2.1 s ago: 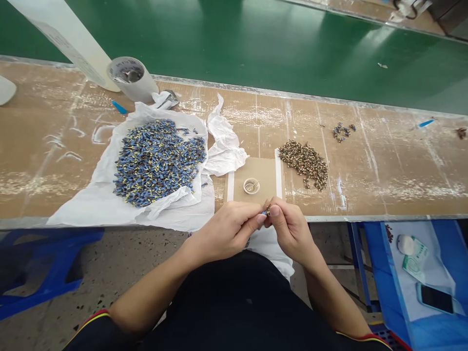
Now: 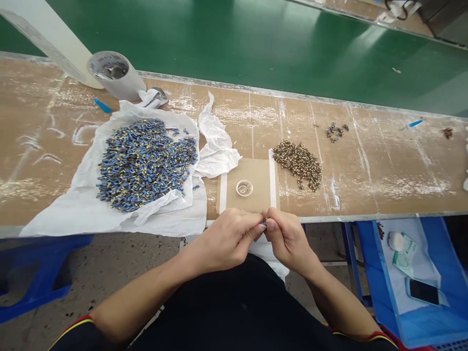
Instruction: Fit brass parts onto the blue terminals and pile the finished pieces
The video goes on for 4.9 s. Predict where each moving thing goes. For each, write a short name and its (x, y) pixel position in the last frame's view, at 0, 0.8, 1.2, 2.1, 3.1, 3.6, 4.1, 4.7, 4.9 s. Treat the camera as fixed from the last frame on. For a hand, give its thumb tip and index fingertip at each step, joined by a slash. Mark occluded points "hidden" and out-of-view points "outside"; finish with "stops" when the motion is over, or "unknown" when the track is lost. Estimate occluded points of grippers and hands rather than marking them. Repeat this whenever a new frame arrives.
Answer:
blue terminal with brass part: (263, 224) (267, 222) (263, 225) (265, 214) hidden hidden hidden hidden hidden
blue terminal: hidden hidden hidden hidden hidden (195, 174) (219, 195) (221, 196) (223, 198)
left hand: (264, 227)/(254, 244) (265, 227)/(266, 243) (264, 230)/(257, 246) (266, 223)/(263, 229) (192, 182)/(189, 183) (190, 175)/(190, 177) (216, 197)/(222, 196) (221, 198)/(223, 199) (222, 197)/(224, 201)
right hand: (266, 222)/(271, 238) (276, 219)/(270, 240) (267, 225)/(268, 242) (266, 217)/(266, 218) (351, 143)/(343, 150) (349, 155)/(341, 160) (346, 165)/(340, 169) (271, 184)/(267, 185) (258, 186)/(256, 183)

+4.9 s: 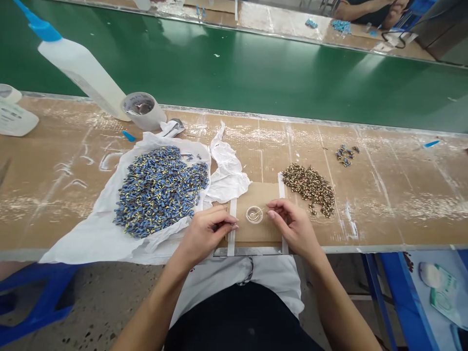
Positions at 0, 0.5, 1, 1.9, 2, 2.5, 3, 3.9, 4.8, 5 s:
blue terminal: (235, 223) (236, 225) (238, 225) (244, 228) (244, 228) (244, 228) (241, 227) (238, 227) (254, 233) (262, 235)
small brass part: hidden hidden hidden hidden hidden hidden hidden hidden (299, 223) (280, 234)
thin wooden toothpick: (258, 215) (256, 214) (256, 210) (255, 226) (254, 226) (254, 227) (251, 225) (259, 215) stops
left hand: (234, 223)/(236, 226) (241, 230)/(234, 233) (241, 229)/(237, 232) (246, 230)/(239, 237) (245, 230)/(240, 236) (245, 231)/(239, 237) (245, 231)/(243, 234) (237, 229)/(239, 230) (254, 234)/(251, 241) (261, 238)/(258, 243)
right hand: (271, 212)/(268, 208) (263, 213)/(260, 214) (263, 211)/(256, 212) (267, 226)/(264, 224) (267, 227)/(264, 224) (263, 228)/(260, 226) (260, 227)/(256, 228) (312, 212)/(308, 209) (303, 229)/(299, 222) (282, 240)/(282, 235)

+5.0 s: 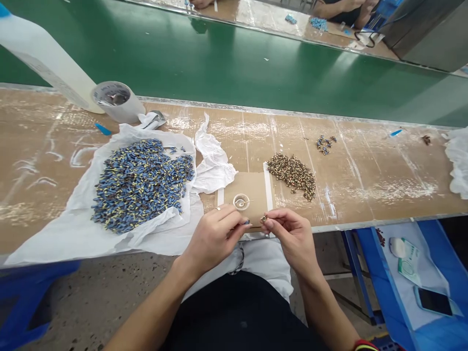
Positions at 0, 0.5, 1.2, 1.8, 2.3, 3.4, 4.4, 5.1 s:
blue terminal: (248, 221) (251, 224) (247, 232) (250, 232) (250, 227) (250, 234) hidden (255, 234)
small brass part: (264, 218) (255, 220) (251, 229) (253, 228) (254, 222) hidden hidden (259, 229)
left hand: (246, 224)/(244, 229) (251, 225)/(248, 230) (246, 233)/(237, 241) (248, 233)/(242, 242) (247, 229)/(247, 239) (243, 238)/(244, 252) (244, 236)/(242, 253) (259, 240)/(253, 252)
right hand: (266, 223)/(266, 219) (258, 224)/(257, 223) (254, 235)/(258, 241) (255, 233)/(258, 238) (257, 227)/(257, 228) (251, 231)/(252, 246) (248, 230)/(249, 248) (258, 230)/(256, 235)

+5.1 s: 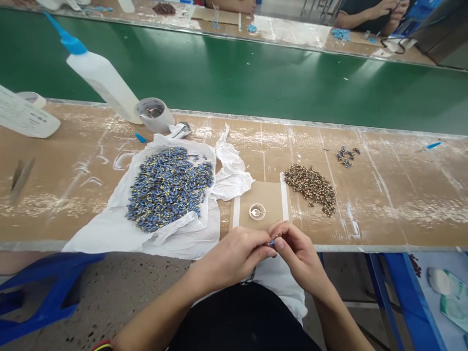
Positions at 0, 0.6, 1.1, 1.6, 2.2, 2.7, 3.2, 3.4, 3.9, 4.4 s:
blue terminal: hidden hidden hidden (170, 195) (187, 197) (214, 207) (230, 210) (235, 216) (241, 220) (241, 221)
left hand: (275, 250)/(268, 263) (195, 202)/(193, 201) (188, 197)/(186, 201) (171, 190)/(167, 199) (186, 195)/(188, 197) (218, 211)/(215, 209) (229, 213)/(233, 212) (235, 219)/(236, 217) (242, 223)/(245, 221) (241, 225)/(244, 222)
right hand: (275, 240)/(272, 245) (357, 169)/(358, 177) (366, 181)/(366, 181) (365, 189)/(364, 190) (366, 191)/(363, 191) (366, 190)/(363, 190) (371, 192)/(368, 194) (308, 212)/(304, 207) (264, 215)/(263, 218) (258, 208)/(258, 201)

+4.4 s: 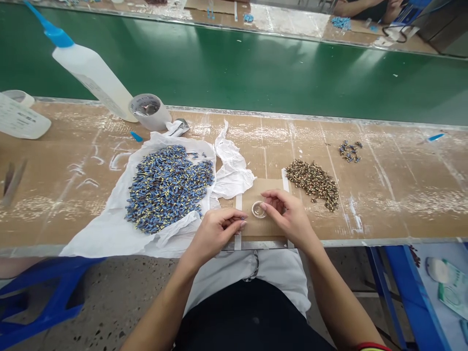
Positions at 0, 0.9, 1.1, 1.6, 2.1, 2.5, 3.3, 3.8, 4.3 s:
blue terminal: (244, 219) (251, 224) (251, 224) (251, 225) (250, 225) (251, 226) (248, 224) (249, 224) (250, 227)
thin wooden toothpick: (260, 206) (268, 221) (263, 221) (261, 223) (259, 222) (258, 223) (265, 210) stops
left hand: (245, 223)/(247, 220) (250, 227)/(253, 227) (250, 227)/(254, 228) (250, 228)/(254, 228) (250, 228)/(254, 230) (249, 229)/(255, 229) (248, 226)/(250, 226) stops
right hand: (262, 206)/(261, 199) (282, 215)/(280, 217) (273, 219)/(275, 218) (268, 223)/(269, 222) (266, 223)/(266, 223) (263, 223)/(262, 225) (307, 206)/(303, 201) (313, 203)/(310, 198) (312, 205)/(304, 200)

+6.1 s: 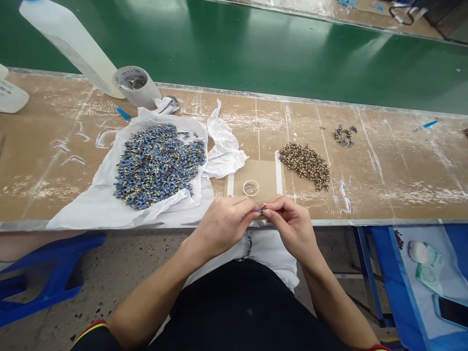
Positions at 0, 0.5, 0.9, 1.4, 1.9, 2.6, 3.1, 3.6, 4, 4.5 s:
blue terminal: (260, 211) (256, 215) (253, 219) (257, 212) (261, 210) (256, 215) (259, 208) (258, 218) (256, 223) (252, 230)
small brass part: (263, 208) (259, 213) (256, 216) (261, 210) (264, 208) (259, 213) (263, 205) (262, 215) (260, 221) (256, 227)
left hand: (257, 212)/(255, 217) (249, 215)/(246, 224) (248, 219)/(247, 228) (252, 211)/(249, 218) (255, 209)/(247, 221) (249, 213)/(244, 224) (254, 211)/(258, 215) (245, 213)/(248, 225) (244, 222)/(247, 233) (246, 228)/(247, 237)
right hand: (266, 211)/(266, 213) (260, 217)/(262, 221) (259, 220)/(262, 225) (263, 216)/(264, 213) (266, 214)/(269, 218) (261, 216)/(265, 224) (266, 211)/(267, 211) (264, 219)/(267, 227) (263, 226)/(266, 233) (259, 233)/(263, 238)

